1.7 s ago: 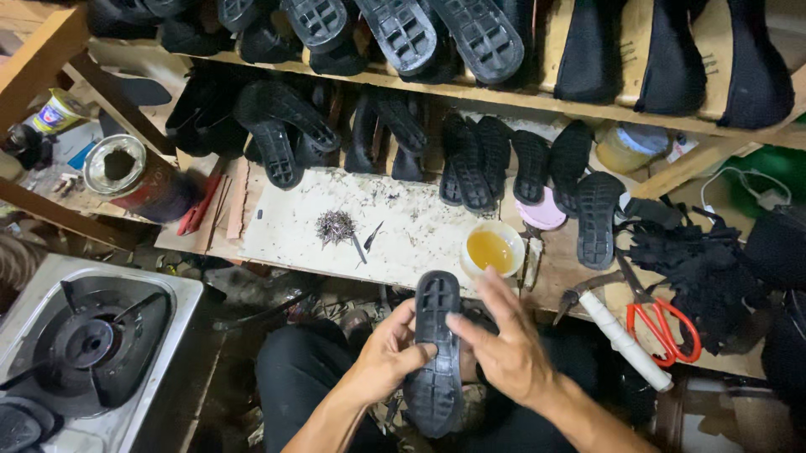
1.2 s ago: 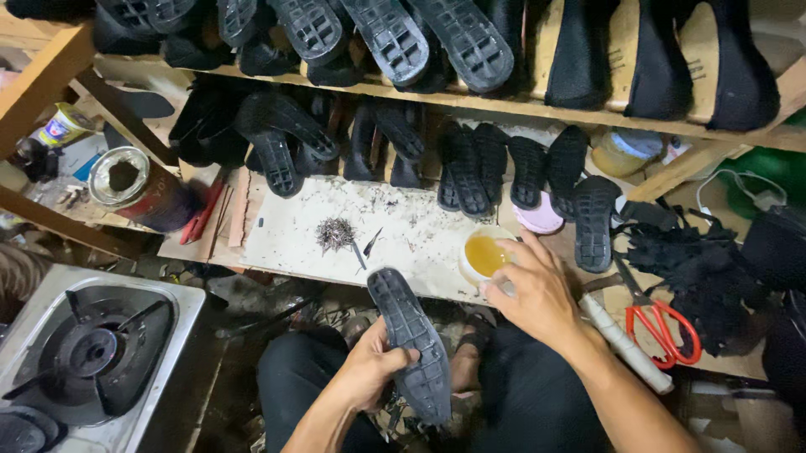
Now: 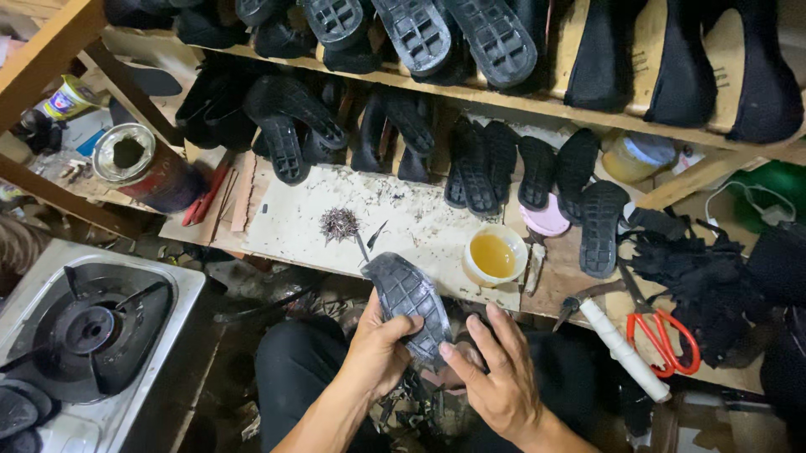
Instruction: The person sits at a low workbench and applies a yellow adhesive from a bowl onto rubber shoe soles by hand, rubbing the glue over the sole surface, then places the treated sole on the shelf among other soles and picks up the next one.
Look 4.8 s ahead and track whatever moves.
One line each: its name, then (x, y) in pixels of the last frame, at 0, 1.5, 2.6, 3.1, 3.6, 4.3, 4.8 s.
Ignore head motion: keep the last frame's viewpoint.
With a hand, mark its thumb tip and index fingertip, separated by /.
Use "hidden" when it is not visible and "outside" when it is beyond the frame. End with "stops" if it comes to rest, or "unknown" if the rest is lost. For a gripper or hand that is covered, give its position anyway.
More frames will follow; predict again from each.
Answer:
black rubber shoe sole: (409, 306) (361, 154) (356, 113) stops
black rubber shoe sole: (409, 122) (409, 122) (383, 169) (402, 330) (422, 349) (413, 315) (412, 318)
left hand: (419, 321)/(411, 278) (301, 104)/(309, 100) (345, 229)/(366, 214) (401, 315)/(411, 318) (418, 332)/(434, 318) (403, 314)/(423, 306) (404, 349)/(419, 308)
right hand: (468, 355)/(443, 345) (419, 201)/(423, 173) (412, 251)/(421, 210) (476, 293)/(486, 255) (473, 317)/(455, 296) (442, 359)/(448, 311) (456, 343)/(434, 337)

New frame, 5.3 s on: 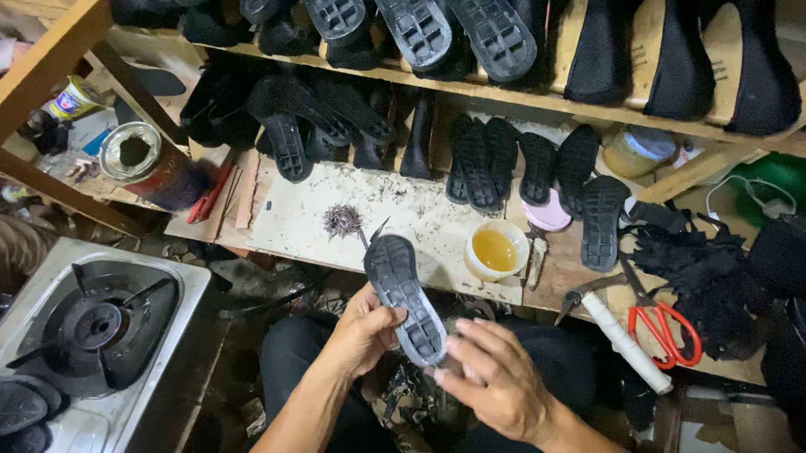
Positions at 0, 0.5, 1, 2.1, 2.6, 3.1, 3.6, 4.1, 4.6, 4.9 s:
black rubber shoe sole: (405, 299) (408, 330) (427, 348) (428, 356) (414, 343) (414, 325) (407, 304) (445, 347) (422, 293) (412, 198)
left hand: (402, 313)/(410, 285) (388, 323)/(412, 317) (426, 357)/(434, 311) (420, 358)/(438, 305) (415, 346)/(424, 310) (416, 343)/(423, 292) (414, 332)/(413, 280) (421, 395)/(447, 354) (302, 267)/(350, 253) (297, 163)/(323, 146)
right hand: (447, 375)/(438, 367) (487, 316)/(494, 252) (466, 279)/(474, 241) (462, 332)/(439, 323) (491, 281)/(498, 270) (462, 351)/(434, 336) (463, 349)/(437, 338) (498, 295)/(497, 253) (502, 280)/(491, 240) (482, 217)/(475, 186)

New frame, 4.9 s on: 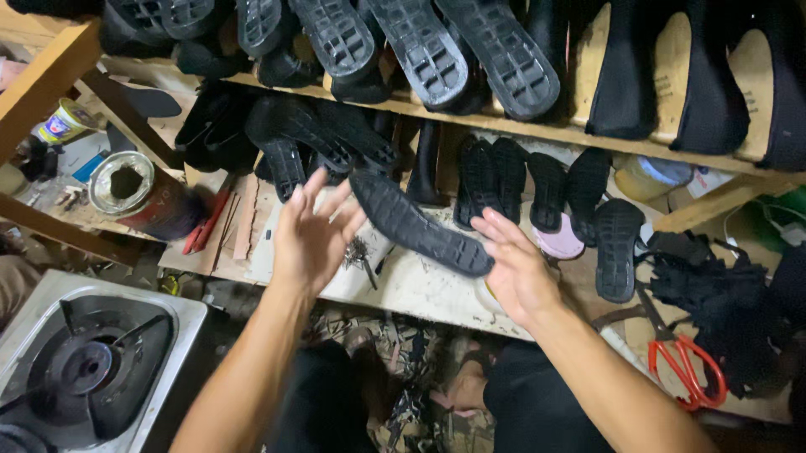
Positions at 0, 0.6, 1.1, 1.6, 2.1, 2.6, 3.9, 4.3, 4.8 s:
black rubber shoe sole: (418, 226) (413, 160) (408, 153) stops
black rubber shoe sole: (480, 180) (479, 186) (478, 192) (559, 205) (574, 294) (575, 293) (601, 312) stops
black rubber shoe sole: (463, 191) (463, 191) (463, 191) (463, 191) (469, 182) (463, 205) (421, 276) (445, 357) (470, 390)
left hand: (297, 191)/(324, 170) (325, 127)/(335, 113) (352, 295)/(375, 309) (427, 242)/(427, 233) (463, 209)/(445, 192) (445, 233)/(437, 210) (425, 293)/(426, 266) (430, 355)/(446, 317) (453, 389)/(473, 342)
right hand: (491, 244)/(482, 210) (437, 175)/(449, 145) (477, 236)/(487, 195) (562, 259)/(579, 219) (606, 351)/(595, 307) (587, 350)/(582, 317) (497, 320)/(505, 285) (505, 343)/(487, 316) (511, 336)/(493, 319)

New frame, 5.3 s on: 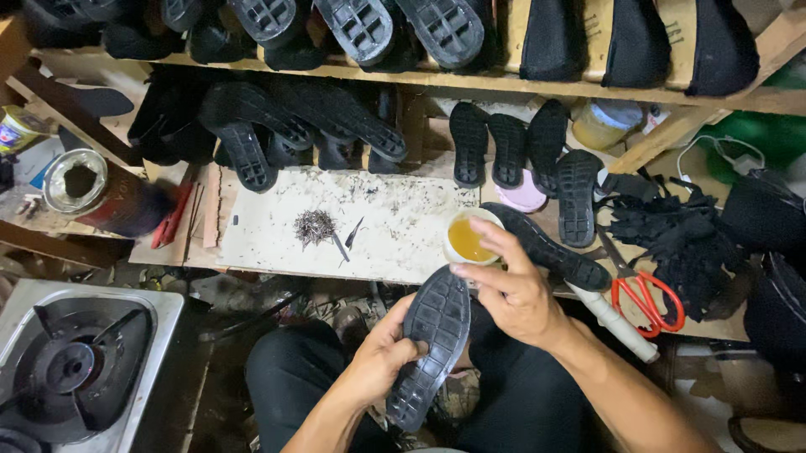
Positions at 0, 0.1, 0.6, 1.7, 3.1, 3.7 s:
black rubber shoe sole: (429, 346) (424, 342) (410, 321) (421, 314) (402, 288) (406, 283)
left hand: (420, 349)/(435, 296) (416, 344)/(428, 291) (402, 313)/(409, 275) (417, 322)/(427, 280) (407, 324)/(410, 271) (414, 300)/(403, 255)
right hand: (482, 280)/(458, 270) (476, 296)/(454, 286) (460, 308)/(454, 293) (483, 277)/(477, 262) (471, 287)/(465, 272) (450, 341)/(434, 326)

